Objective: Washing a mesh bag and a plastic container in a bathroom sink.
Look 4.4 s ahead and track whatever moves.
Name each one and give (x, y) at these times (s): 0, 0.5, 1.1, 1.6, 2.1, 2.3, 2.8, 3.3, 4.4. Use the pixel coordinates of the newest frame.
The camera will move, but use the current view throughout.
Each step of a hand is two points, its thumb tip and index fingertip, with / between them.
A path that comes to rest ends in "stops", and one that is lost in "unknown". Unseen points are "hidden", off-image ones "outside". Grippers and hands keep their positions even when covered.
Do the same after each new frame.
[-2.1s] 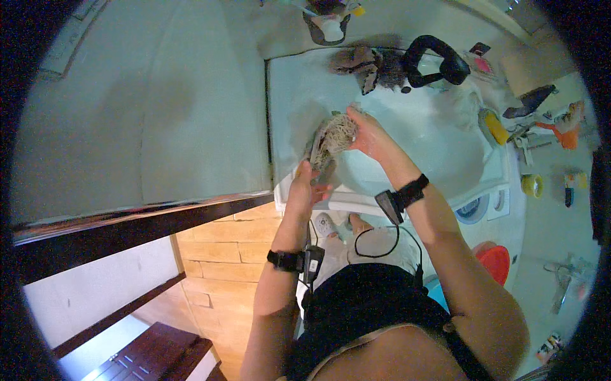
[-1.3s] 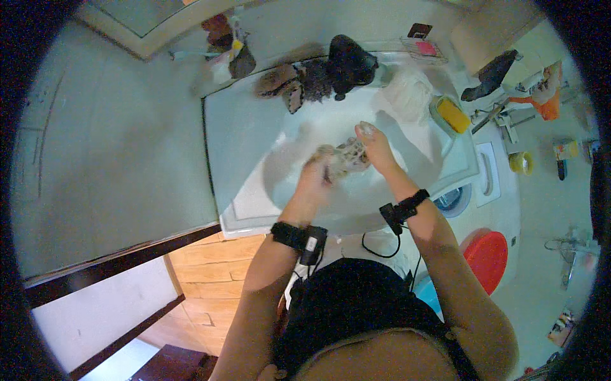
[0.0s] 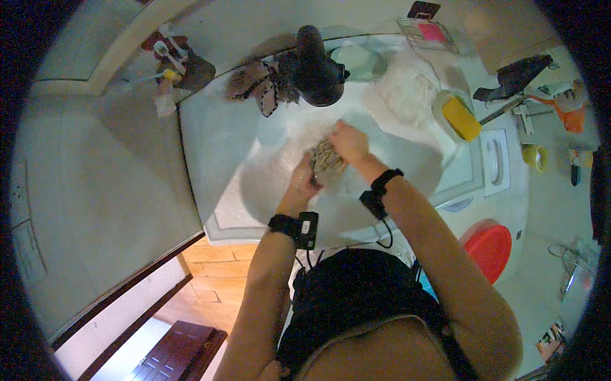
beige mesh bag: (327, 161) (318, 159) (225, 186) (251, 167) (322, 156) (327, 160) (315, 142) (316, 153) (324, 149)
left hand: (305, 149)/(314, 147) (313, 161)/(307, 163) (223, 171)/(203, 163) (243, 142)/(236, 122) (311, 145)/(299, 139) (315, 162)/(308, 152) (312, 139)/(326, 137) (309, 164)/(306, 157) (291, 149)/(291, 145)
right hand: (337, 137)/(343, 125) (340, 165)/(335, 158) (253, 213)/(244, 200) (278, 173)/(269, 169) (353, 142)/(357, 125) (341, 160)/(344, 143) (313, 143)/(318, 139) (328, 154)/(327, 139) (348, 121)/(352, 106)

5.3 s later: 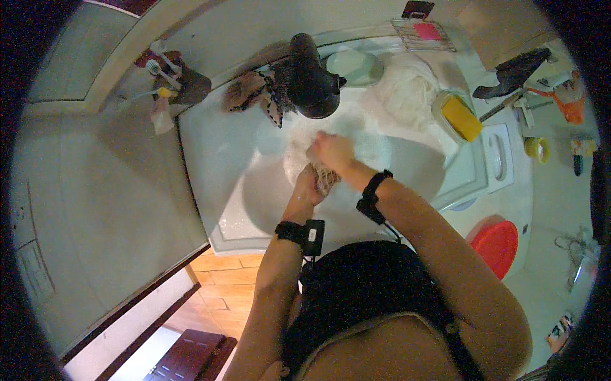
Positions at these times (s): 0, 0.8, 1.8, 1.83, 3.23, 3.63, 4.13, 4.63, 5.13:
beige mesh bag: (325, 175) (267, 172) (337, 152) (336, 150) (325, 160) (311, 155) (312, 156) (330, 156) (326, 169)
left hand: (316, 158)/(324, 155) (314, 153)/(325, 148) (303, 155)/(303, 144) (302, 150)/(304, 139) (298, 144)/(301, 146) (260, 143)/(262, 145) (226, 154)/(226, 153) (287, 200)/(297, 192) (295, 172)/(302, 159)
right hand: (327, 136)/(331, 134) (310, 153)/(316, 150) (356, 119)/(350, 122) (357, 118)/(350, 121) (339, 156)/(337, 152) (358, 153)/(361, 147) (391, 117)/(395, 112) (396, 149)/(387, 148) (358, 156)/(349, 152)

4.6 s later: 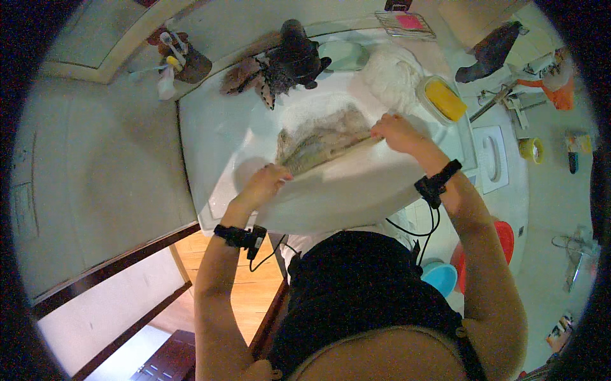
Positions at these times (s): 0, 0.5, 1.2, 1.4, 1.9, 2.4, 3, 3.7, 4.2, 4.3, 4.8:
beige mesh bag: (322, 140) (319, 157) (327, 137) (328, 139) (314, 148) (328, 138) (299, 150) (309, 135) (311, 128) (312, 125) (330, 139)
left hand: (279, 183)/(288, 175) (289, 159)/(296, 147) (278, 175)/(285, 165) (302, 150)/(301, 141) (330, 166)/(334, 153) (292, 162)/(292, 149) (290, 127)/(309, 126) (291, 123)/(307, 116) (316, 127)/(315, 119) (319, 122)/(315, 114) (335, 147)/(338, 142)
right hand: (387, 136)/(378, 134) (351, 145)/(341, 141) (376, 141)/(370, 137) (344, 132)/(345, 128) (332, 143)/(320, 134) (365, 143)/(364, 137) (304, 157)/(294, 145) (316, 110)/(308, 106) (304, 124)/(309, 115) (320, 111)/(322, 108) (320, 160)/(314, 145)

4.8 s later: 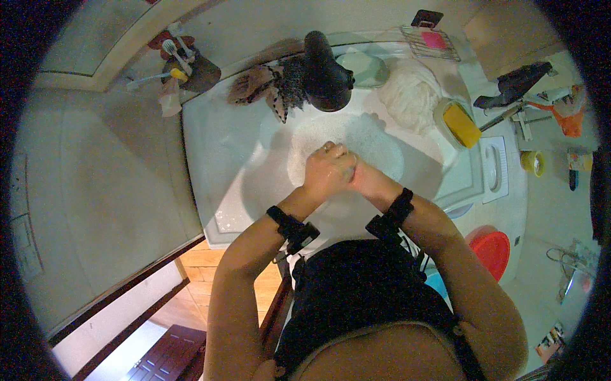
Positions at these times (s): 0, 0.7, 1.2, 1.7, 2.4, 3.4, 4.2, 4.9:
beige mesh bag: (342, 160) (317, 152) (316, 148) (310, 149) (339, 146) (315, 149) (325, 164) (329, 149)
left hand: (347, 169)/(350, 164) (297, 151)/(303, 137) (278, 155)/(270, 156) (256, 155)/(257, 159) (270, 152)/(276, 150) (269, 139)/(300, 125) (300, 146)/(319, 144) (258, 155)/(253, 156)
right hand: (331, 181)/(325, 164) (348, 140)/(335, 133) (367, 138)/(364, 120) (370, 135)/(361, 125) (379, 115)/(363, 114) (373, 128)/(369, 119) (345, 149)/(343, 143) (408, 100)/(399, 108)

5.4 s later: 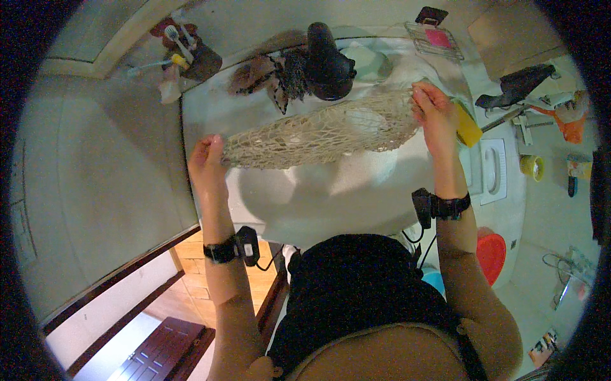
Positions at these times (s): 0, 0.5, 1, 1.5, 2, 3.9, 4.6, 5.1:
beige mesh bag: (323, 133) (326, 133) (326, 146) (321, 145) (334, 138) (327, 154) (317, 164) (318, 142)
left hand: (226, 135)/(222, 131) (309, 157)/(309, 149) (310, 162)/(308, 150) (310, 152)/(307, 142) (306, 141)/(311, 138) (316, 140)/(323, 141) (309, 143)/(320, 144) (273, 138)/(281, 132)
right hand: (409, 89)/(408, 85) (333, 154)/(332, 148) (350, 132)/(348, 130) (339, 135)/(333, 123) (334, 135)/(332, 137) (330, 134)/(336, 130) (304, 152)/(303, 144) (344, 128)/(348, 131)

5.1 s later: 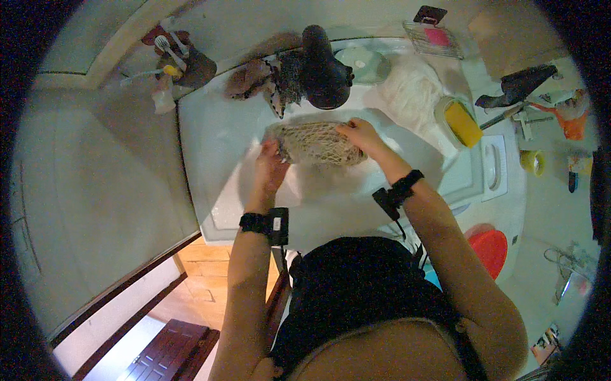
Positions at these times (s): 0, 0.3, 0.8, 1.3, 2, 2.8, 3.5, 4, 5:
beige mesh bag: (319, 144) (338, 148) (332, 140) (328, 150) (322, 163) (303, 149) (319, 149) (316, 142) (305, 152)
left hand: (274, 141)/(282, 135) (323, 162)/(323, 157) (261, 153)/(255, 156) (301, 162)/(301, 156) (311, 146)/(316, 143) (297, 149)/(314, 144) (319, 159)/(319, 152) (308, 141)/(318, 141) (304, 141)/(317, 140)
right hand: (345, 130)/(349, 132) (348, 139)/(350, 134) (391, 120)/(387, 104) (345, 149)/(345, 140) (330, 134)/(336, 134) (291, 161)/(298, 149) (334, 167)/(331, 147) (303, 151)/(309, 146) (299, 157)/(302, 139)

